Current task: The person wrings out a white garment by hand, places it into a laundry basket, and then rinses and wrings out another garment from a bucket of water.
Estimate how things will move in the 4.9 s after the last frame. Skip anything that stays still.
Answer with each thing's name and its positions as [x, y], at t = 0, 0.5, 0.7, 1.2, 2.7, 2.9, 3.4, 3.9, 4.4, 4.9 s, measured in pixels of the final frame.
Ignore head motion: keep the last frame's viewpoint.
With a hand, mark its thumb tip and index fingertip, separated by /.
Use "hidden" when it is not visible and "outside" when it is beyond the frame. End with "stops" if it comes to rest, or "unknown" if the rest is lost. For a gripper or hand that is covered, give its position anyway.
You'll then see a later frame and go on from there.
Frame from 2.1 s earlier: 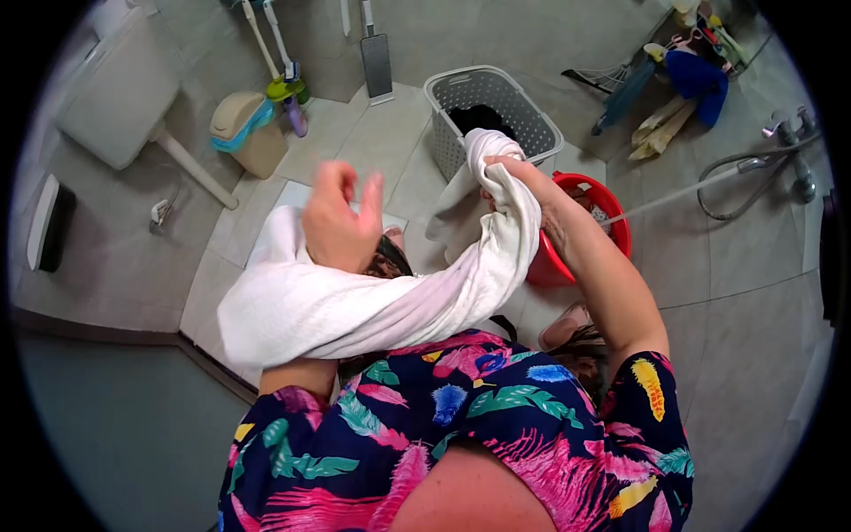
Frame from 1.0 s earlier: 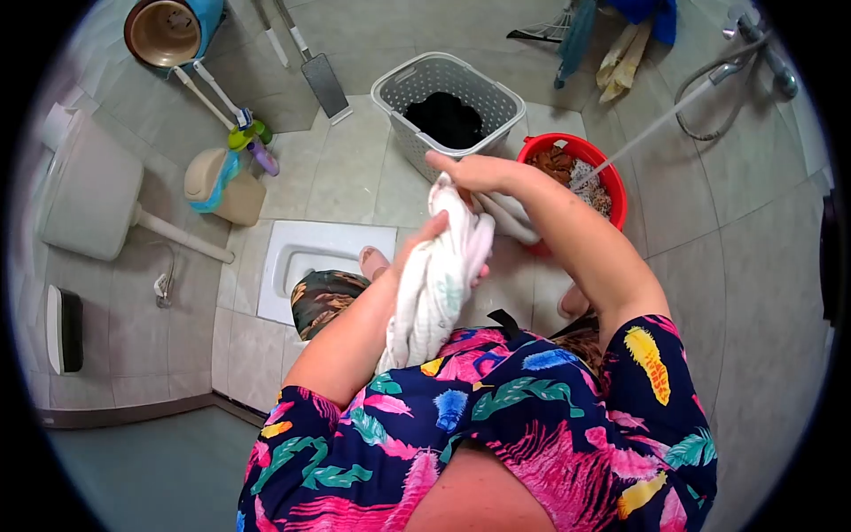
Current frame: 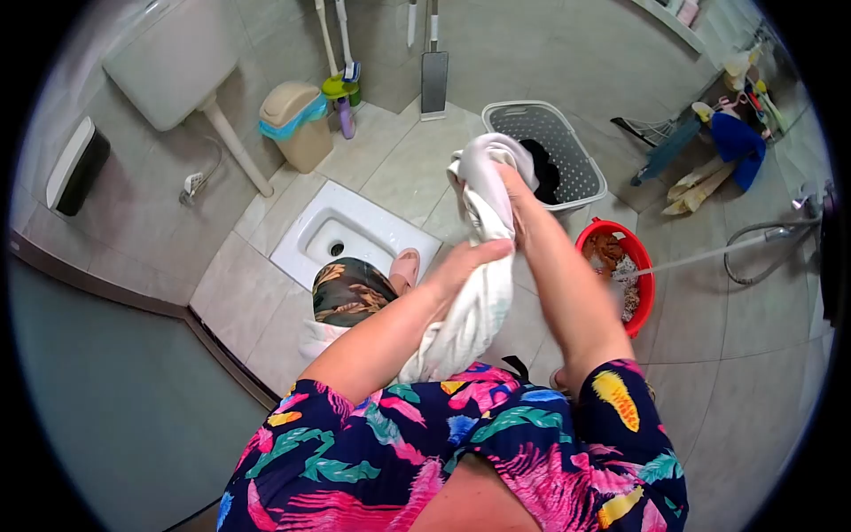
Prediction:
white garment: [475, 299] [493, 314] [478, 310] [461, 288] [425, 272] [411, 274] [398, 276] [476, 307] [490, 311] [475, 319]
left hand: [504, 243]/[514, 250] [432, 192]/[486, 206] [427, 191]/[465, 200] [413, 193]/[468, 187] [403, 194]/[438, 186] [392, 195]/[433, 174] [354, 205]/[442, 185] [462, 229]/[454, 220] [476, 238]/[477, 238] [449, 195]/[448, 203]
right hand: [470, 167]/[464, 172] [470, 230]/[473, 212] [439, 214]/[446, 202] [472, 201]/[428, 171] [493, 132]/[471, 142] [470, 182]/[419, 173] [488, 110]/[450, 105] [418, 169]/[426, 177] [434, 192]/[447, 200] [446, 244]/[455, 225]

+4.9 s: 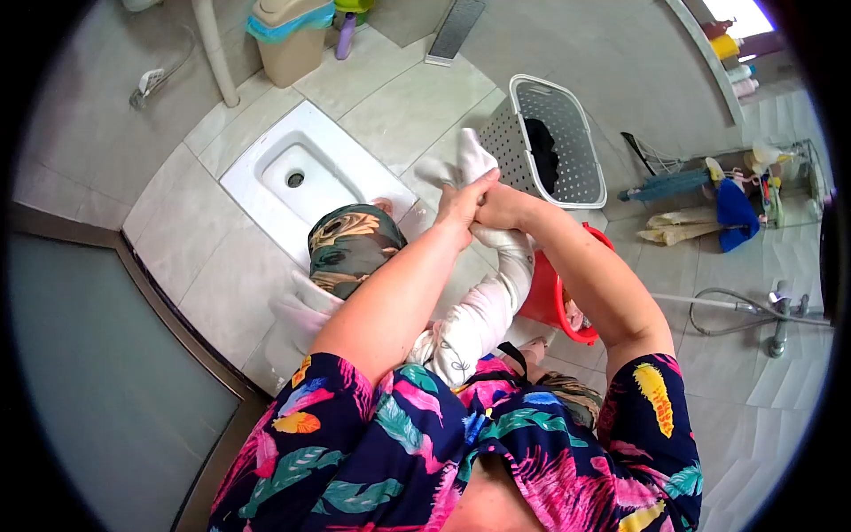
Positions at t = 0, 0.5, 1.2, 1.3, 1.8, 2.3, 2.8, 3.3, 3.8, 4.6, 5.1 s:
white garment: [481, 313] [506, 272] [491, 262] [495, 268] [498, 270] [503, 274] [514, 292] [511, 279] [498, 282] [488, 301] [488, 302]
left hand: [493, 171]/[474, 174] [483, 146]/[508, 155] [507, 199]/[466, 164] [502, 200]/[464, 167] [493, 167]/[538, 175] [492, 159]/[527, 137] [535, 194]/[544, 209] [519, 198]/[516, 204] [502, 218]/[495, 222] [499, 237]/[488, 241] [500, 245]/[488, 246]
right hand: [467, 223]/[473, 200] [535, 174]/[489, 164] [481, 151]/[482, 145] [473, 160]/[479, 145] [555, 114]/[500, 151] [575, 185]/[545, 138] [550, 128]/[526, 149] [470, 150]/[481, 163] [460, 178]/[464, 188] [464, 192]/[474, 199] [464, 194]/[476, 201]

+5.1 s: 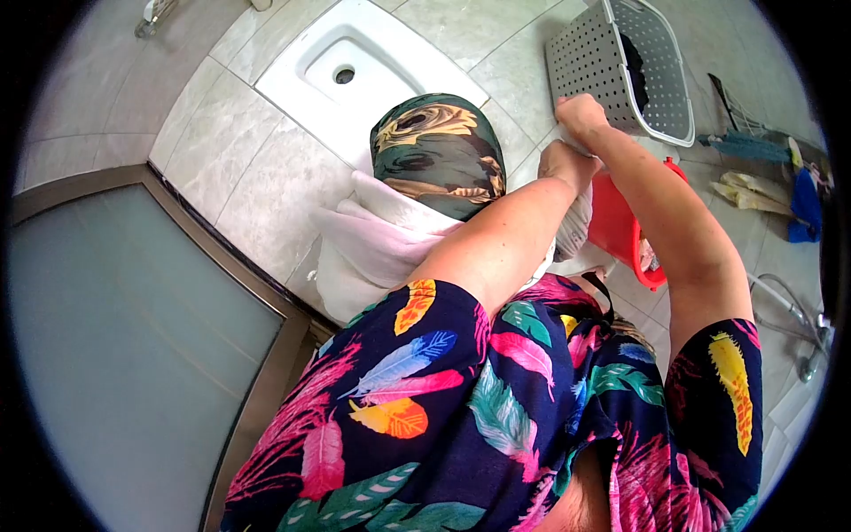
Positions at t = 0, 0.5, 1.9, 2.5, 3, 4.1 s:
white garment: [572, 229] [569, 231] [621, 178] hidden hidden [639, 190]
left hand: [593, 166]/[577, 164] [594, 170]/[574, 166] [666, 61]/outside [702, 495]/[718, 515] [692, 341]/[706, 337] [650, 255]/[675, 238]
right hand: [557, 101]/[569, 111] [558, 103]/[570, 115] [685, 209]/[620, 174] unknown

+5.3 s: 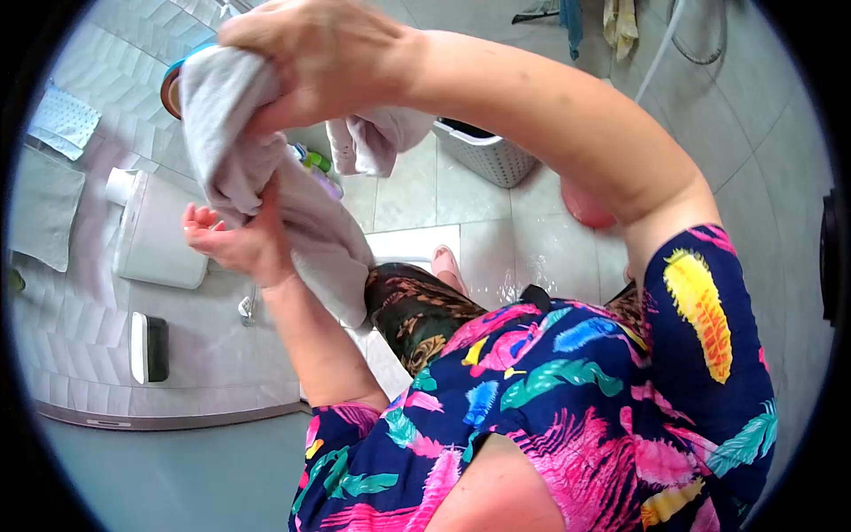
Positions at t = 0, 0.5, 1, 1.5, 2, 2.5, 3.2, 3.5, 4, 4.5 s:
white garment: [259, 160] [330, 126] [356, 56] [437, 43] [476, 111] stops
small pink garment: [619, 179] [619, 179] [619, 179] [619, 179] [619, 179] [614, 178] [620, 196] [624, 194] [621, 206] [618, 166]
left hand: [267, 177]/[190, 208] [243, 61]/[238, 39] outside outside [442, 118]/[438, 115] [581, 209]/[587, 196] [609, 230]/[605, 226] [606, 191]/[606, 180] [612, 222]/[612, 216] [622, 113]/[626, 117]
right hand: [254, 141]/[246, 84] [493, 183]/[507, 169] [561, 197]/[567, 194] [564, 176]/[571, 171] [571, 185]/[578, 179] [625, 185]/[626, 185] [632, 192]/[634, 190] [645, 182]/[648, 185] [639, 187]/[642, 186] [627, 148]/[623, 166]

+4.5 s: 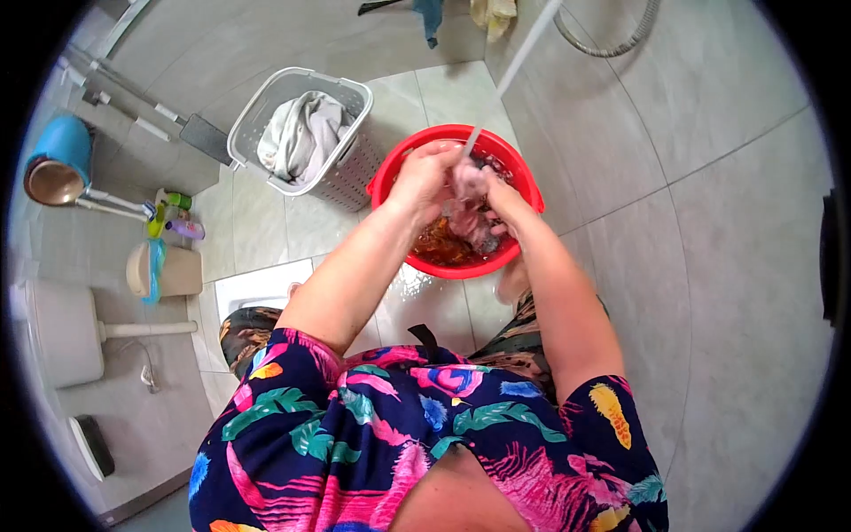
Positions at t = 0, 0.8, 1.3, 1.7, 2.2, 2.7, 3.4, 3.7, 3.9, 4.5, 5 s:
small pink garment: [468, 193] [477, 187] [483, 219] [501, 203] [475, 197] [467, 208] [478, 184] [480, 194] [481, 202] [445, 118] [453, 190]
left hand: [457, 144]/[463, 149] [431, 176]/[422, 173] [458, 193]/[458, 193] [509, 196]/[505, 184] [450, 202]/[441, 193] [458, 177]/[459, 194] [452, 172]/[443, 159] [458, 206]/[463, 189] [456, 211]/[461, 198] [392, 89]/[410, 93] [417, 169]/[464, 183]
right hand: [478, 173]/[476, 192] [502, 158]/[492, 162] [489, 164]/[485, 167] [494, 163]/[465, 177] [486, 174]/[494, 172] [484, 173]/[488, 179] [489, 153]/[471, 158] [483, 175]/[486, 181] [477, 173]/[479, 178] [470, 151]/[461, 152] [460, 176]/[438, 171]

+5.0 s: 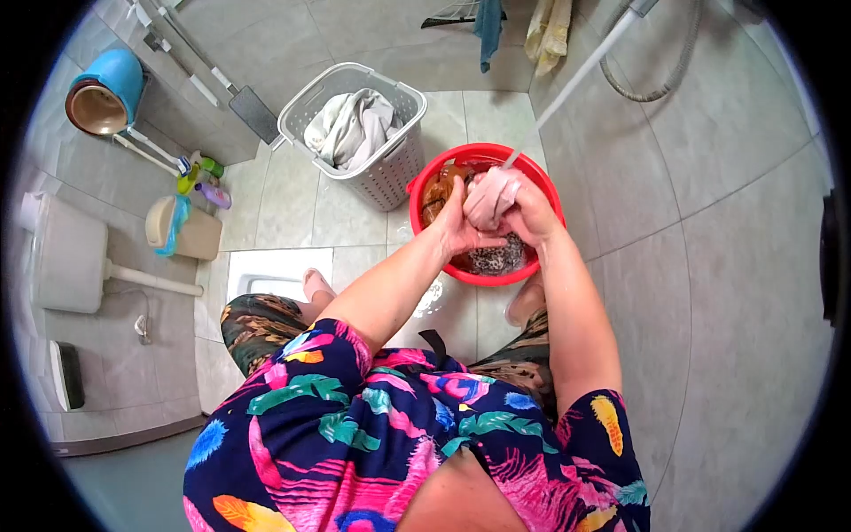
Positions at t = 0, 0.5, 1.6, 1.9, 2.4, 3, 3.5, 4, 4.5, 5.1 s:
small pink garment: [489, 202] [510, 211] [514, 217] [503, 222] [512, 188] [510, 204] [486, 211] [487, 211] [492, 193] hidden
left hand: [464, 174]/[502, 196] [499, 184]/[523, 201] [504, 239]/[493, 227] [504, 210]/[515, 234] [501, 167]/[533, 183] [527, 224]/[521, 219] [492, 237]/[488, 234] [490, 234]/[477, 227] [480, 168]/[470, 169] [521, 263]/[503, 242]
right hand: [504, 185]/[484, 178] [523, 174]/[501, 181] [514, 187]/[511, 187] [510, 195]/[492, 182] [552, 174]/[516, 145] [511, 170]/[498, 169] [482, 182]/[477, 190] [502, 164]/[491, 187] [522, 171]/[505, 184] [487, 170]/[475, 168]

